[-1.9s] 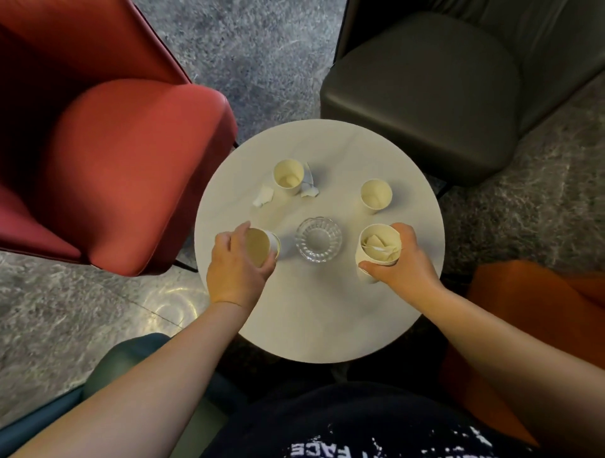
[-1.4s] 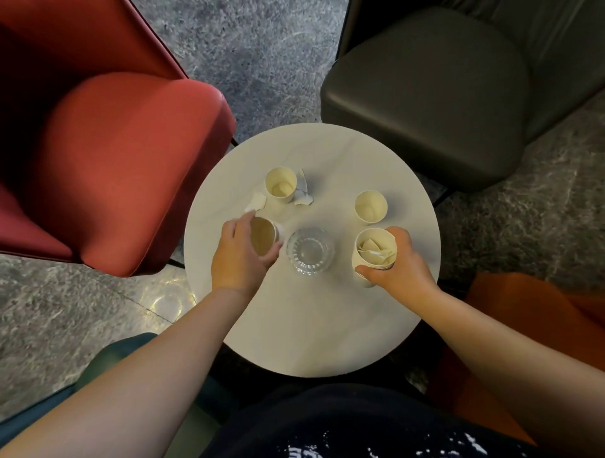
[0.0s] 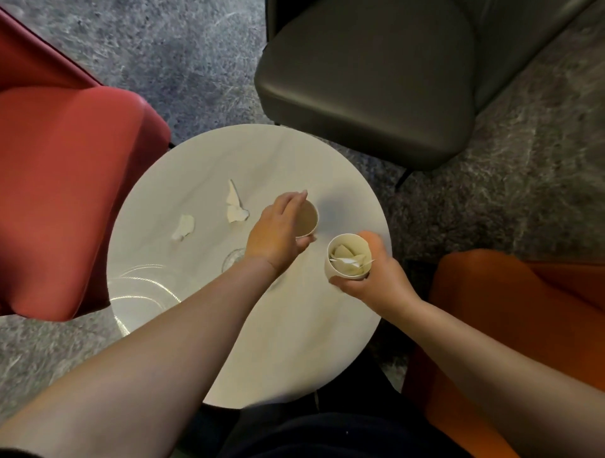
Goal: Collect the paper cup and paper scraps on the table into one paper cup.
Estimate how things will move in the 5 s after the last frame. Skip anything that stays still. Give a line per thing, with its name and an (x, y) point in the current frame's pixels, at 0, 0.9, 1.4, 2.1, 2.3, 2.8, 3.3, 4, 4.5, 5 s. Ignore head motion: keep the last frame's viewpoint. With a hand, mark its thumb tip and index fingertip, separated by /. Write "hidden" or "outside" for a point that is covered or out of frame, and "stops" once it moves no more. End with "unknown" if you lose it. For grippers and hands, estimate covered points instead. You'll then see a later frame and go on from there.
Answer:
paper cup filled with scraps: (349, 258) (306, 213) (289, 216) (284, 215) (288, 214) (282, 213) (282, 213) (282, 215) stops
empty paper cup: (303, 218) (281, 229) hidden hidden hidden hidden hidden hidden hidden hidden
small white paper scrap: (183, 227) (185, 225) (185, 224) (258, 185) (288, 213) hidden hidden hidden hidden hidden
long pointed paper scrap: (234, 205) (234, 205) (234, 205) (234, 205) (234, 205) (236, 199) (241, 209) (240, 215) (246, 190) (286, 218)
left hand: (313, 237)/(303, 190) (217, 254)/(186, 216) (189, 227)/(181, 222) (258, 195)/(246, 194) (284, 218)/(282, 213) (243, 212)/(230, 186) (242, 213)/(239, 196) (239, 216)/(231, 204) (237, 190)/(235, 194) (277, 216)/(271, 213)
right hand: (329, 278)/(352, 241) (283, 238)/(311, 187) (275, 239)/(292, 194) (270, 240)/(284, 197) (266, 238)/(279, 201) (267, 236)/(281, 200) (270, 236)/(283, 202) (270, 238)/(281, 198) (267, 239)/(283, 197) (266, 240)/(281, 202)

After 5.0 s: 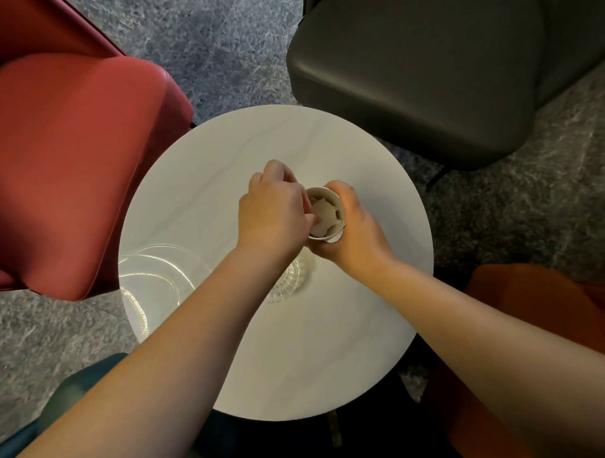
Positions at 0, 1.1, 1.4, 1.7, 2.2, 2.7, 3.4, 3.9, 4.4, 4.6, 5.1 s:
paper cup filled with scraps: (324, 214) (338, 236) (351, 258) (378, 230) (459, 79) outside outside outside outside outside outside
left hand: (312, 213)/(305, 209) (339, 240)/(328, 213) (301, 230)/(302, 215) (262, 247)/(244, 223) (317, 209)/(283, 192) (330, 157)/(291, 133) outside outside outside outside outside
right hand: (298, 241)/(319, 197) (322, 273)/(329, 215) (328, 299)/(351, 226) (352, 278)/(377, 197) (444, 135)/(454, 41) (450, 65)/outside outside outside outside outside outside

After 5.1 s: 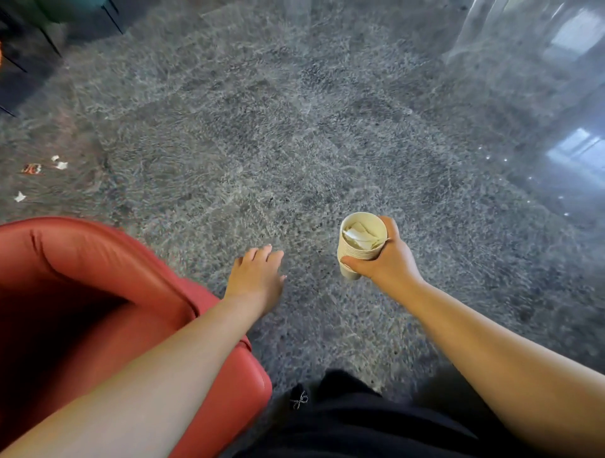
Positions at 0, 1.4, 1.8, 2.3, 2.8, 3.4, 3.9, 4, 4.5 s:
paper cup filled with scraps: (362, 239) outside outside outside outside outside outside outside outside
left hand: (283, 272)/(278, 247) (224, 22)/(221, 14) outside outside outside outside outside outside outside
right hand: (343, 262)/(364, 223) outside outside outside outside outside outside outside outside

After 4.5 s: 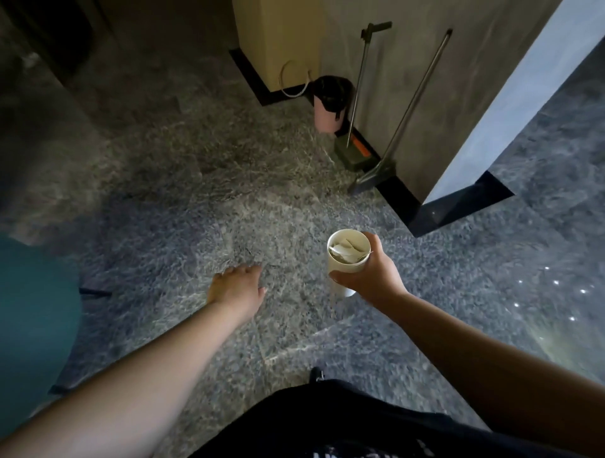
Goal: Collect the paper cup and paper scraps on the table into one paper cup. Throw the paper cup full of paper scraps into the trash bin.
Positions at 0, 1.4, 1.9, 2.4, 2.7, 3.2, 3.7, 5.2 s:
paper cup filled with scraps: (348, 253) (303, 28) (304, 5) outside (339, 5) (334, 62) (332, 88) hidden
left hand: (264, 276)/(258, 258) (264, 49)/(262, 47) (269, 27)/(270, 28) (302, 12)/(304, 10) (316, 20)/(318, 18) (318, 72)/(322, 67) (321, 84)/(328, 78) (331, 15)/(337, 18)
right hand: (327, 269)/(351, 232) (293, 33)/(307, 21) (294, 8)/(308, 2) outside (331, 10)/(341, 1) (326, 61)/(338, 62) (327, 88)/(340, 90) (332, 39)/(336, 42)

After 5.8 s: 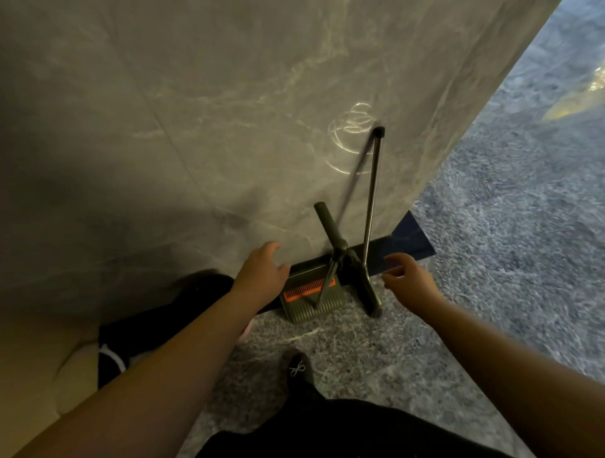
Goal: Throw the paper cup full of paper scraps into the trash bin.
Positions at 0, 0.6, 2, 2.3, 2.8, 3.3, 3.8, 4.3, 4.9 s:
green dustpan with orange comb: (311, 293) (311, 293) (357, 237) (354, 279) (341, 346) (320, 348) (319, 343) (332, 347) outside
green broom with metal handle: (364, 281) (364, 281) (393, 226) (389, 264) (388, 333) (366, 327) (364, 326) (383, 331) (503, 444)
left hand: (290, 257)/(279, 238) (339, 215)/(319, 190) (347, 229)/(336, 221) (350, 278)/(341, 264) (328, 340)/(319, 320) (319, 390)/(312, 329) (320, 397)/(308, 334) (323, 399)/(321, 339) outside/(459, 413)
right hand: (383, 271)/(385, 256) (382, 193)/(393, 176) (405, 206)/(409, 214) (402, 278)/(405, 282) (383, 405)/(385, 394) (346, 436)/(361, 403) (346, 419)/(355, 401) (368, 425)/(371, 406) outside

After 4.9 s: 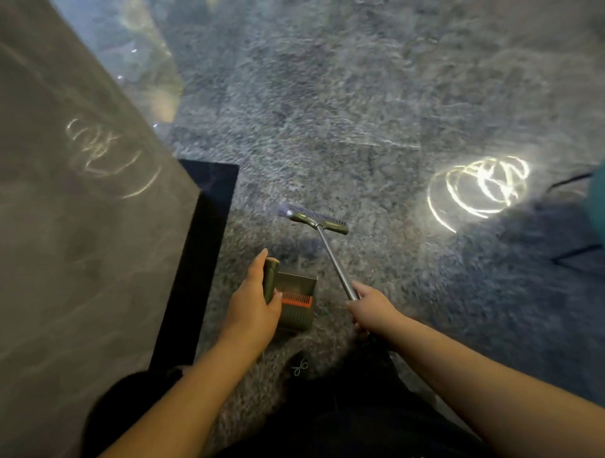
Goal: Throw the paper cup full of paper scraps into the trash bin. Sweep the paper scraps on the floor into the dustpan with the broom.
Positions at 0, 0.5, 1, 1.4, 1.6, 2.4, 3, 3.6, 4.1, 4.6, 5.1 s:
green dustpan with orange comb: (293, 300) (467, 288) outside outside outside outside outside outside hidden hidden hidden
green broom with metal handle: (317, 223) (500, 236) outside outside outside outside outside hidden hidden hidden hidden
left hand: (280, 289)/(264, 245) (465, 265)/(470, 231) outside outside outside outside outside unknown
right hand: (349, 301)/(344, 284) (501, 323)/(498, 312) outside outside outside outside outside outside unknown

